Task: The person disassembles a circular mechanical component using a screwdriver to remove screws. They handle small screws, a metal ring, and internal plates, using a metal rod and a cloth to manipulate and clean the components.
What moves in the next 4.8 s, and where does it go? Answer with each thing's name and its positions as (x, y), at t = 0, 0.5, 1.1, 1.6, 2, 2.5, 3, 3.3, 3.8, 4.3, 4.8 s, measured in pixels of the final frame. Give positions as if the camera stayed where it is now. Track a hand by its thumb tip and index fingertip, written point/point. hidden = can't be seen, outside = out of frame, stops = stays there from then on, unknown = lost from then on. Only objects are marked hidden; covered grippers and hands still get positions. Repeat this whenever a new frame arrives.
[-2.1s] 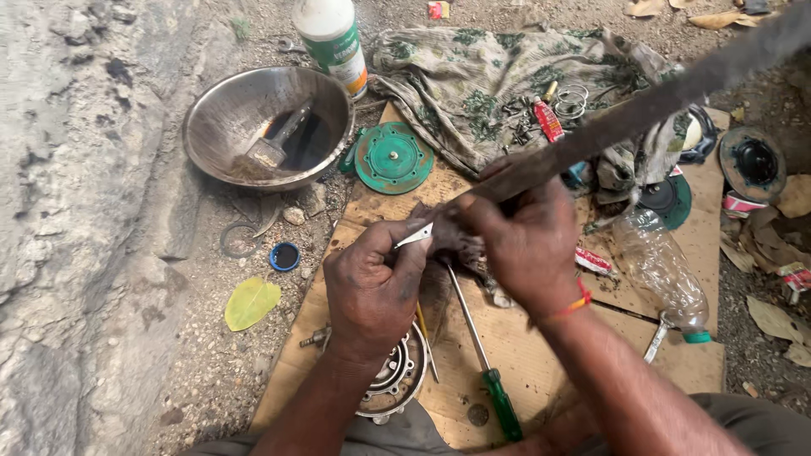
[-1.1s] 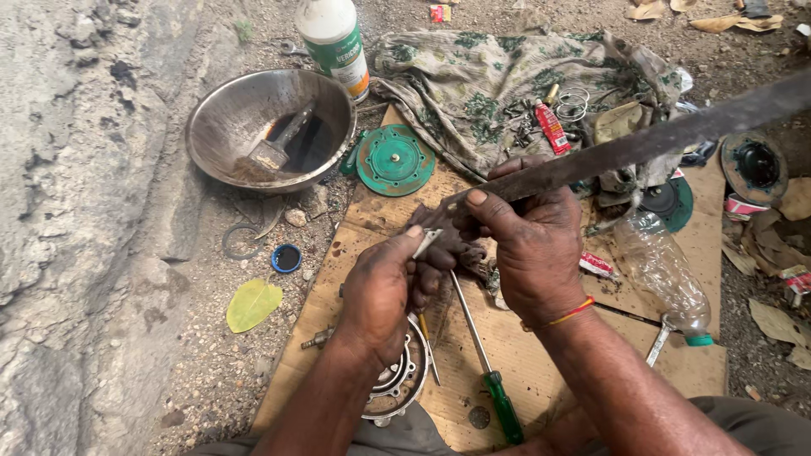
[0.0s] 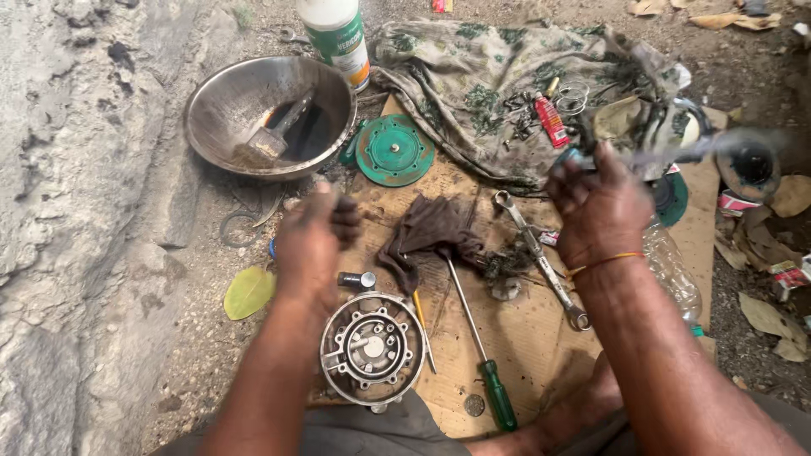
long flat metal file: (665, 157) (692, 227) stops
small silver metal lever: (319, 181) (356, 192) (370, 203) (383, 213) (393, 221) (389, 187) (329, 186) (364, 214) (310, 242) (203, 297) (372, 215)
round metal housing: (373, 347) (373, 347) (368, 348) (401, 286) (422, 262) (422, 262) (422, 262) (419, 260) (423, 248) (506, 307) (427, 271)
dark brown rag: (431, 236) (437, 238) (558, 215) stops
left hand: (327, 183)/(349, 206) (357, 195)/(373, 226) (345, 267)/(359, 262) (350, 214)/(366, 224) (397, 212)/(391, 238) (379, 188)/(384, 218) (321, 191)/(335, 203) (356, 217)/(369, 228) (272, 240)/(302, 234) (219, 246)/(256, 249) (363, 219)/(375, 219)
right hand: (604, 153)/(590, 156) (439, 277)/(432, 264) (382, 349)/(421, 319) (437, 253)/(447, 251) (458, 207)/(450, 201) (526, 150)/(520, 175) (494, 224)/(500, 216) (447, 261)/(466, 246) (525, 232)/(512, 212) (559, 276)/(541, 241) (465, 272)/(472, 258)

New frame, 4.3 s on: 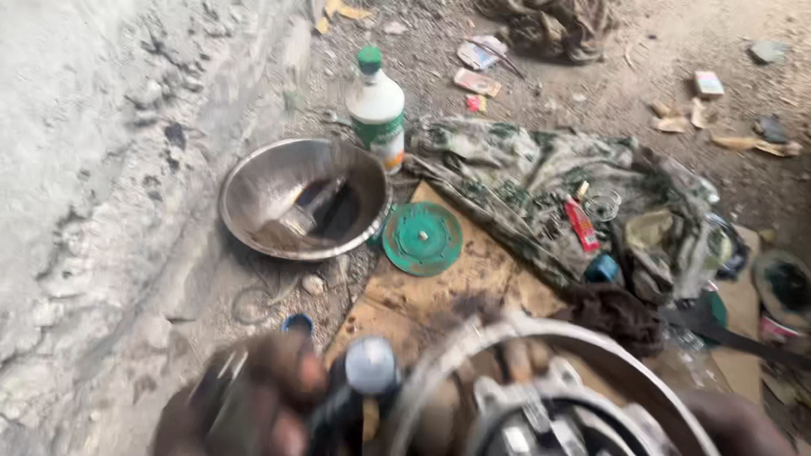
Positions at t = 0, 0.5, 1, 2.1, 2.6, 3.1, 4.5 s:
small silver metal lever: (231, 370) (385, 282) (384, 288) (410, 289) (413, 286) (412, 291) (424, 291)
round metal housing: (545, 403) (440, 344) (437, 348) (446, 349) (443, 348) (452, 352) (451, 352)
thin yellow screwdriver: (531, 398) (531, 398) (506, 362) (461, 371) (429, 391) (534, 350) (450, 377)
left hand: (254, 317)/(287, 320) (376, 285)/(388, 286) (378, 288)/(390, 297) (401, 294)/(405, 305) (403, 293)/(407, 305) (402, 293)/(409, 306) (416, 296)/(418, 305)
right hand: (584, 367)/(561, 326) (476, 347)/(481, 332) (522, 374)/(547, 365) (480, 339)/(494, 339) (468, 350)/(474, 351) (548, 304)/(557, 298) (488, 336)/(487, 330)

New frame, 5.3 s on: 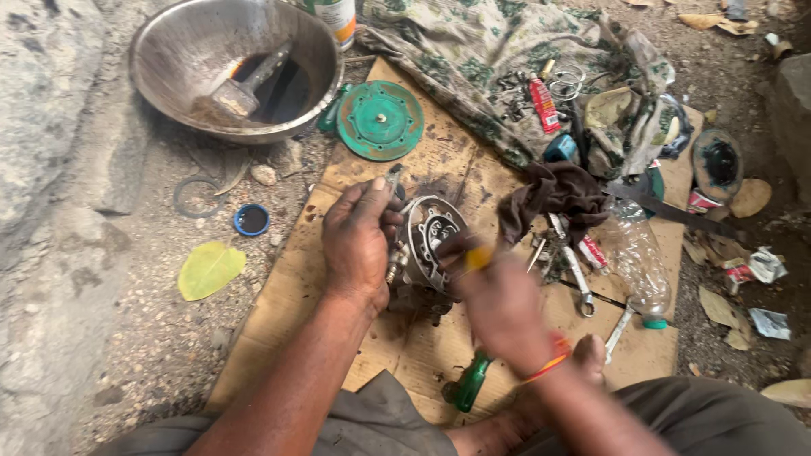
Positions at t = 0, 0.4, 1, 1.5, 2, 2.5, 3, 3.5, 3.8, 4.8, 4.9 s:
small silver metal lever: (393, 179) (375, 178) (260, 116) (242, 108) (220, 100) (214, 103) (226, 106) (295, 147) (330, 172) (141, 77) (120, 80)
round metal housing: (431, 243) (426, 247) (410, 250) (399, 267) (400, 269) (391, 268) (390, 233) (390, 215) (390, 265) (315, 219) (305, 219)
thin yellow screwdriver: (478, 258) (420, 275) (481, 245) (462, 255) (461, 240) (453, 238) (458, 245) (465, 254) (389, 346) stops
left hand: (381, 181)/(391, 188) (364, 183)/(380, 189) (236, 125)/(261, 123) (211, 115)/(241, 113) (190, 106)/(218, 102) (187, 107)/(210, 102) (198, 120)/(220, 118) (283, 153)/(321, 161) (314, 178)/(332, 191) (115, 101)/(145, 135) (82, 98)/(122, 123)
right hand: (451, 266)/(456, 244) (414, 307)/(438, 229) (456, 256)/(456, 254) (438, 258)/(439, 269) (446, 252)/(444, 262) (436, 251)/(432, 262) (455, 240)/(447, 238) (405, 287)/(439, 219) (393, 337)/(397, 281) (496, 230)/(516, 186) (505, 219)/(519, 184)

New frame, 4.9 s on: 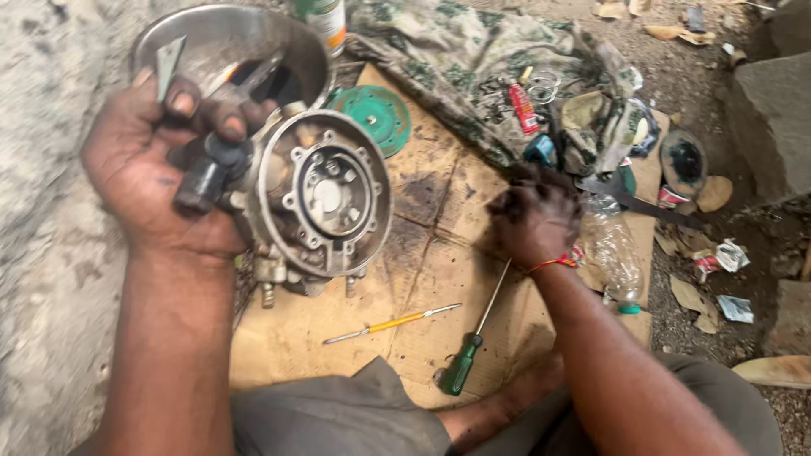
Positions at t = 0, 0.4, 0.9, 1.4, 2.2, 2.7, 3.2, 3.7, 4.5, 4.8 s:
small silver metal lever: (169, 65) (118, 62) (154, 71) (246, 105) (298, 172) (297, 176) stops
round metal housing: (322, 194) (305, 188) (308, 195) (339, 222) (364, 252) (362, 254) stops
dark brown rag: (542, 187) (386, 252) (531, 157) (420, 216) (552, 196) stops
thin yellow screwdriver: (394, 323) (394, 323) (394, 323) (394, 323) (389, 334) (459, 213) (457, 227) (445, 230) (457, 211) (461, 205)
left hand: (135, 79)/(170, 102) (104, 82)/(133, 88) (134, 95)/(155, 99) (226, 114)/(244, 135) (289, 177)/(300, 184) (284, 180)/(298, 191) (288, 179)/(301, 191) (287, 180)/(300, 192) (288, 181)/(300, 194) (285, 180)/(295, 188)
right hand: (500, 208)/(513, 175) (399, 252)/(387, 251) (515, 172)/(512, 171) (436, 222)/(434, 199) (432, 338)/(416, 319) (437, 241)/(451, 214) (418, 239)/(431, 236) (403, 233)/(415, 229) (400, 252)/(399, 245) (424, 216)/(425, 206)

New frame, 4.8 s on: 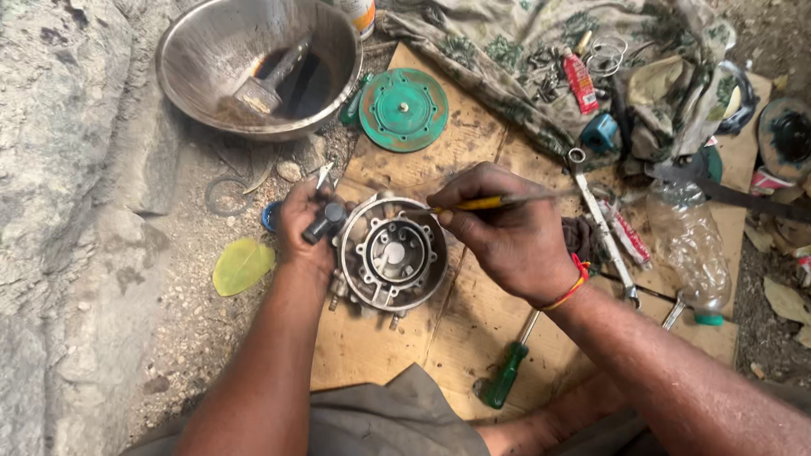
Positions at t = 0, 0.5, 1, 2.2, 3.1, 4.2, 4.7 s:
round metal housing: (393, 253) (375, 244) (373, 247) (374, 247) stops
thin yellow screwdriver: (484, 203) (478, 227) (475, 245) (466, 248) (464, 278) (420, 185) (385, 173)
left hand: (306, 176)/(318, 182) (324, 174)/(328, 187) (314, 176)/(324, 191) (311, 176)/(323, 198) stops
right hand: (441, 217)/(440, 206) (432, 250)/(434, 232) (421, 253)/(436, 246) (414, 248)/(407, 231) (408, 269)/(399, 250) (387, 200)/(399, 196) (365, 200)/(382, 191)

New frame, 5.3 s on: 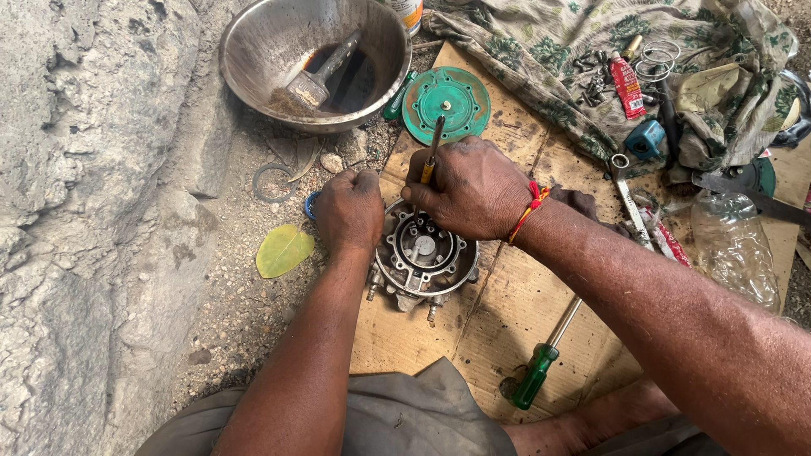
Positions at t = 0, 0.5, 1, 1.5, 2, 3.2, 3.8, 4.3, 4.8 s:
round metal housing: (424, 246) (426, 246) (422, 246) (425, 246) (426, 243) (425, 244) (431, 247) (439, 242) (468, 172)
thin yellow screwdriver: (428, 168) (402, 158) (457, 200) (506, 189) (512, 201) (512, 174) (517, 236) (522, 293) (522, 293)
left hand: (367, 173)/(372, 201) (369, 172)/(374, 200) (368, 172)/(374, 197) (366, 173)/(370, 203) (370, 170)/(373, 200) (369, 170)/(374, 197) (382, 150)/(388, 178) (399, 139)/(400, 173) (336, 159)/(354, 173)
right hand: (407, 195)/(420, 185) (395, 179)/(420, 178) (425, 209)/(431, 216) (467, 189)/(461, 186) (466, 205)/(463, 204) (478, 173)/(472, 184) (558, 241)/(538, 234) (506, 195)/(456, 240) (500, 196)/(538, 140)

